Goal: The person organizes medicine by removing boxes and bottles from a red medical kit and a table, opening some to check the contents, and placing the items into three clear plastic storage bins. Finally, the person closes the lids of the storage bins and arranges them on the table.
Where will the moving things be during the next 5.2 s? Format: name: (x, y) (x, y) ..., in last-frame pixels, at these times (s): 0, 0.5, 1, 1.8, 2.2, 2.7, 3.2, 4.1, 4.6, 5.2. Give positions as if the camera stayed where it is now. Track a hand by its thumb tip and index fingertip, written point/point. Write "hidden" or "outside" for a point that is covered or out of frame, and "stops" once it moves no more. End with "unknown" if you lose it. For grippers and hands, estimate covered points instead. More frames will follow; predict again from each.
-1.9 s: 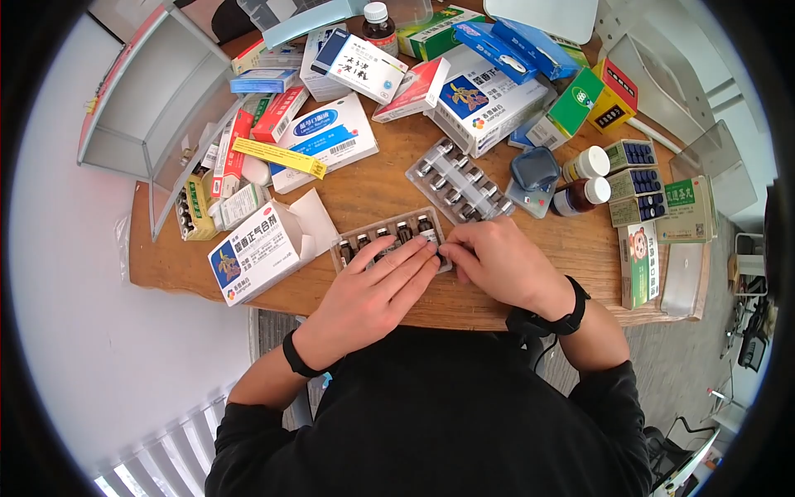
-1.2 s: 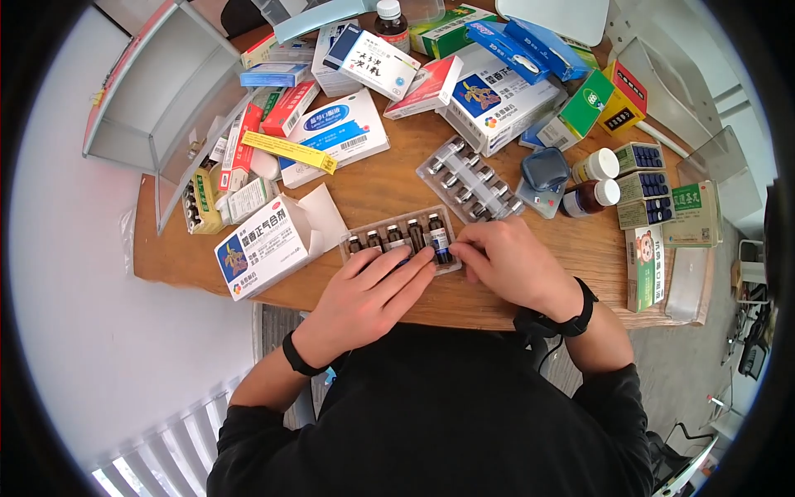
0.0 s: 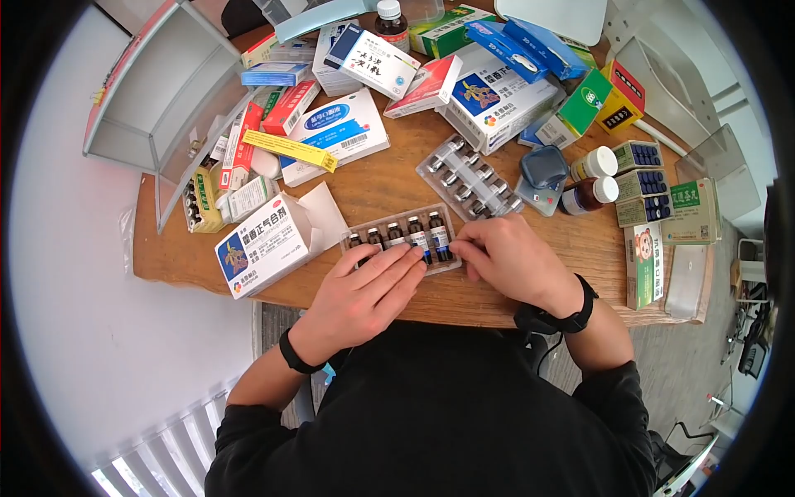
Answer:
white medicine box with blue picture: (265, 244) (265, 244) (265, 244) (265, 244) (265, 244) (265, 244) (265, 244) (265, 244) (305, 258) (314, 249)
clear plastic vial tray: (402, 242) (400, 245) (400, 245) (400, 245) (401, 246) (400, 247) (399, 247) (400, 248) (437, 274) (476, 286)
left hand: (402, 289)/(418, 265) (395, 294)/(403, 269) (396, 294)/(404, 268) (387, 299)/(392, 271) (380, 298)/(384, 272) (362, 296)/(359, 277) (366, 301)/(365, 281) (321, 290)/(305, 259) (292, 303)/(261, 243) (292, 287)/(286, 224)

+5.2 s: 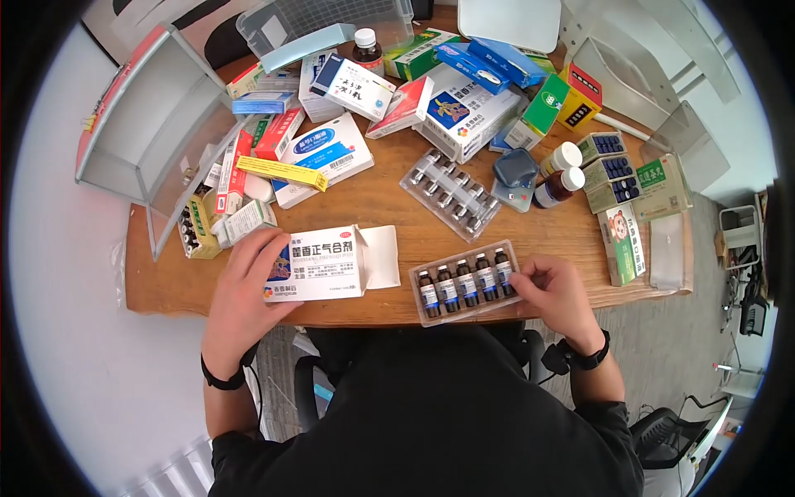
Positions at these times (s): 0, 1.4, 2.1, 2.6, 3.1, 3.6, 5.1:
white medicine box with blue picture: (313, 263) (337, 271) (359, 271) (368, 270) (310, 241) stops
clear plastic vial tray: (467, 283) (450, 268) (441, 268) (428, 278) hidden hidden hidden
clear plastic vial tray: (451, 195) (451, 195) (451, 195) (451, 195) (449, 193) (440, 226) (446, 210)
small brown vial: (425, 170) (425, 170) (425, 170) (425, 170) (424, 172) (409, 211) (406, 222)
small brown vial: (439, 183) (439, 183) (439, 183) (439, 183) (437, 183) (425, 218) (426, 228)
small brown vial: (452, 195) (452, 195) (452, 195) (452, 195) (451, 195) (441, 226) (445, 232)
small brown vial: (466, 207) (466, 207) (466, 207) (466, 207) (466, 208) (458, 236) (460, 238)
small brown vial: (479, 220) (479, 220) (479, 220) (479, 220) (479, 219) (474, 245) (477, 256)
left hand: (294, 303)/(287, 240) (321, 308)/(314, 242) (340, 310)/(336, 244) (347, 305)/(343, 243) (300, 284)/(285, 234) (391, 307)/(400, 273) (428, 269)/(452, 232)
right hand: (510, 276)/(516, 288) (494, 270)/(497, 281) (462, 268)/(468, 282) (419, 273)/(421, 275) (471, 229)/(479, 194) (467, 260)/(466, 221) (493, 211)/(485, 188)

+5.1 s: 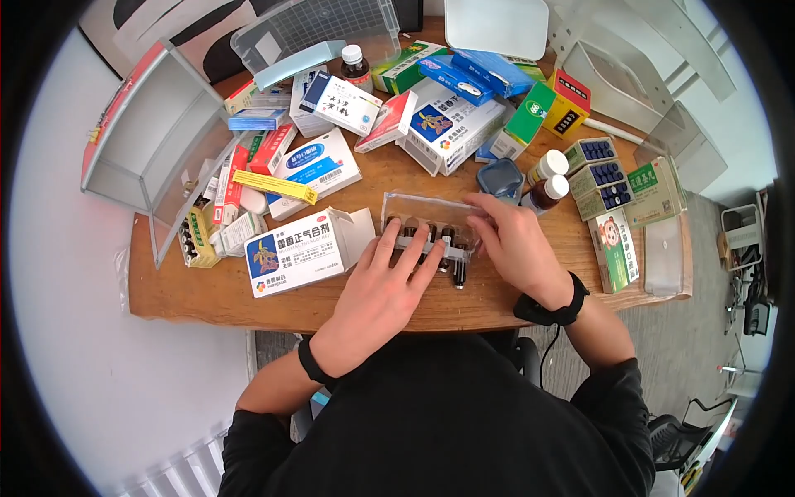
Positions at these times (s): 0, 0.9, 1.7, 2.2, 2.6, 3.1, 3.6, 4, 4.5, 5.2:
small brown vial: (393, 234) (396, 241) (400, 241) (398, 239) hidden hidden hidden hidden hidden (412, 271)
small brown vial: (411, 239) (413, 250) (412, 257) (416, 251) (432, 266) stops
small brown vial: (430, 242) (433, 245) (434, 260) (432, 258) (447, 262) stops
small brown vial: (446, 248) (452, 244) (469, 257) (468, 257) (467, 255) (464, 256) (476, 255) (467, 258) (461, 264) (455, 271)
small brown vial: (460, 266) (471, 259) (486, 269) (489, 270) (489, 267) (488, 268) (487, 271) (487, 274) (486, 277) (476, 285)
left hand: (412, 279)/(435, 243) (416, 289)/(437, 256) (419, 292)/(433, 269) (418, 289)/(430, 269) (405, 239)/(421, 220) (396, 245)/(411, 220) (404, 264)/(412, 226) (433, 267)/(426, 218) (418, 294)/(422, 253) (417, 301)/(420, 277)
right hand: (475, 221)/(468, 199) (450, 296)/(450, 249) (485, 293)/(471, 270) (488, 290)/(477, 272) (490, 287)/(479, 270) (488, 288)/(473, 269) (492, 280)/(481, 272) (483, 281)/(474, 273) (475, 296)/(458, 274) (471, 300)/(442, 274)

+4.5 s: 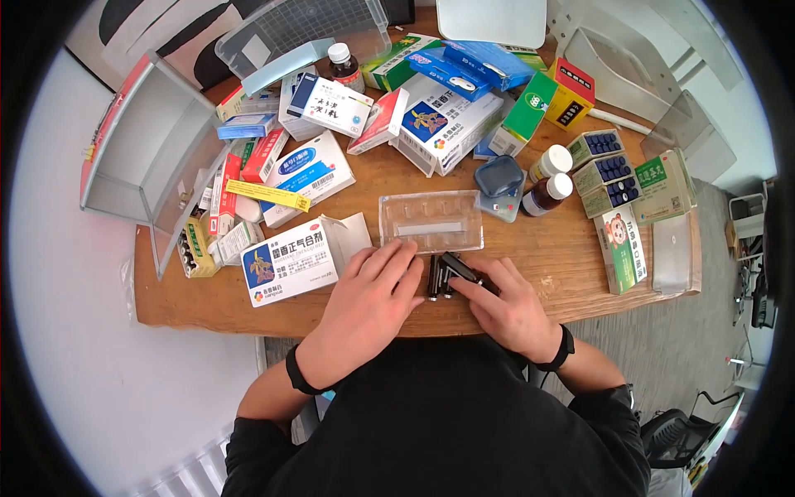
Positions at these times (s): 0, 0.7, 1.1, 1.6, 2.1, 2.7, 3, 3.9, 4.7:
small brown vial: hidden (407, 278) (394, 257) (391, 230) (391, 229) (390, 226) (391, 228) (388, 235) (388, 235)
small brown vial: (435, 277) (435, 277) (435, 277) (435, 277) (435, 277) (435, 277) (435, 277) (429, 271) (407, 225)
left hand: (415, 301)/(417, 260) (414, 308)/(417, 284) (385, 295)/(390, 255) (393, 244)/(385, 209) (389, 243)/(381, 207) (386, 246)/(384, 208) (389, 247)/(385, 212) (417, 319)/(426, 304) (396, 272)/(408, 251)
right hand: (475, 301)/(456, 280) (470, 305)/(439, 280) (470, 305)/(437, 280) (471, 304)/(441, 279) (470, 303)/(443, 280) (470, 303)/(439, 278) (468, 303)/(439, 279) (469, 303)/(444, 280) (469, 303)/(445, 281)

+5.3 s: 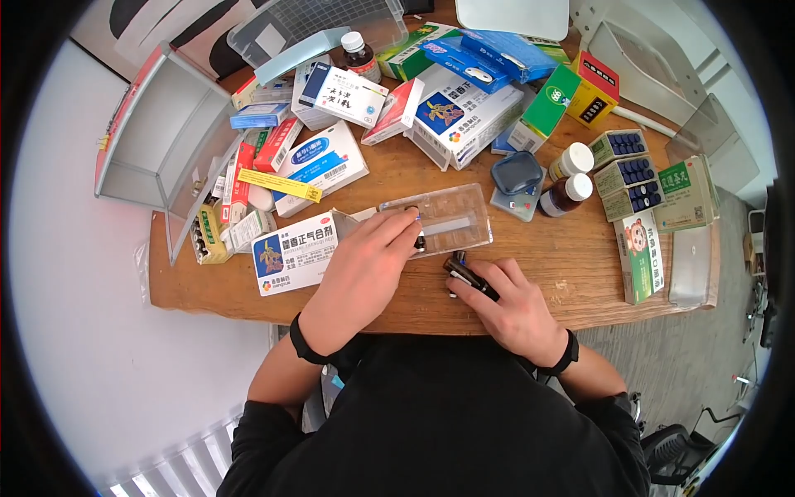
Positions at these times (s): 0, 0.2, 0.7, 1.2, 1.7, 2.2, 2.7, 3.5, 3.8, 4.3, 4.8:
small brown vial: (457, 271) (457, 271) (460, 268) (466, 273) (435, 221) (434, 217) (428, 223) (429, 224) (427, 224) (439, 247) (439, 247)
small brown vial: (467, 277) (467, 277) (487, 255) (502, 248) (496, 250) (493, 251) (490, 251) (490, 251) (488, 252) (487, 276) (438, 225)
small brown vial: (489, 293) (489, 293) hidden hidden hidden hidden hidden hidden hidden (510, 289) (494, 280)
left hand: (409, 253)/(416, 223) (408, 252)/(417, 223) (442, 316)/(460, 290) (448, 319)/(464, 301) (426, 262)/(432, 245) (423, 262)/(442, 227) (412, 267)/(428, 230) (410, 268)/(428, 230) (410, 266)/(430, 228) (474, 283)/(484, 260) (422, 230)/(426, 213)

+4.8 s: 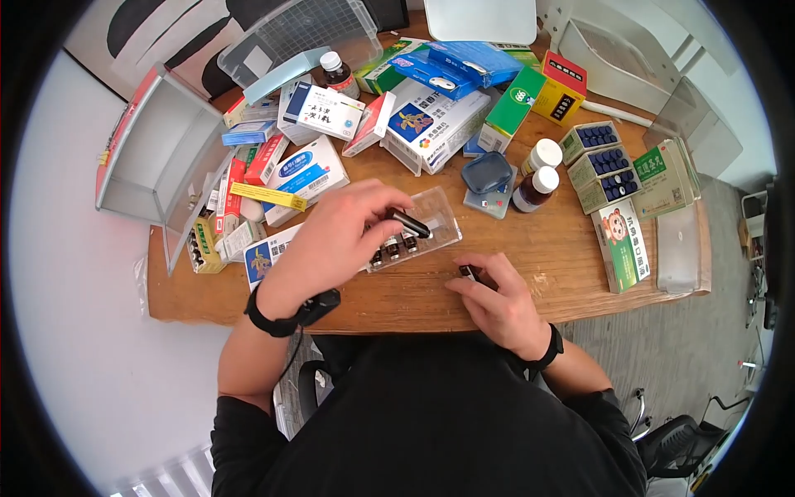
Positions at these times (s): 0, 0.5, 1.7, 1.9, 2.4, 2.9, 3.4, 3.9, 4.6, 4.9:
white medicine box with blue picture: (271, 255) (271, 255) (271, 255) (271, 255) (271, 255) (271, 255) (271, 255) (271, 255) (271, 255) (291, 261)
clear plastic vial tray: (411, 229) (411, 229) (411, 229) (411, 229) (409, 229) (407, 230) (404, 229) (411, 229) (420, 232) (428, 238)
small brown vial: (375, 256) (375, 256) (375, 256) (373, 252) (367, 243) (363, 243) (360, 243) (367, 242) (376, 242) (383, 236)
small brown vial: (393, 247) (393, 247) (393, 247) (391, 244) (388, 237) (385, 237) (382, 237) (388, 236) (397, 237) (406, 237)
small brown vial: (409, 240) (409, 240) (409, 240) (409, 240) (394, 234) (382, 235) (378, 235) (391, 233) (405, 235) (420, 238)
small brown vial: (410, 224) (424, 228) (426, 232) (426, 238) (421, 227) (417, 226) (414, 225) (422, 225) (435, 230) (447, 239)
small brown vial: (470, 275) (469, 277) (469, 274) (483, 264) (447, 208) (435, 219) (439, 218) (439, 219) (447, 227) (465, 241)
left hand: (395, 229)/(399, 213) (432, 211)/(415, 209) (423, 216)/(411, 202) (416, 225)/(407, 206) (383, 304)/(382, 271) (382, 305)/(378, 271) (372, 305)/(376, 271) (384, 307)/(381, 270) (302, 302)/(278, 257) (283, 303)/(260, 249)
right hand: (464, 292)/(453, 283) (466, 297)/(455, 286) (466, 294)/(452, 284) (479, 285)/(466, 273) (438, 210)/(429, 190) (435, 203)/(433, 189) (436, 215)/(451, 198) (436, 206)/(452, 206) (447, 219)/(463, 219) (467, 229)/(482, 237)

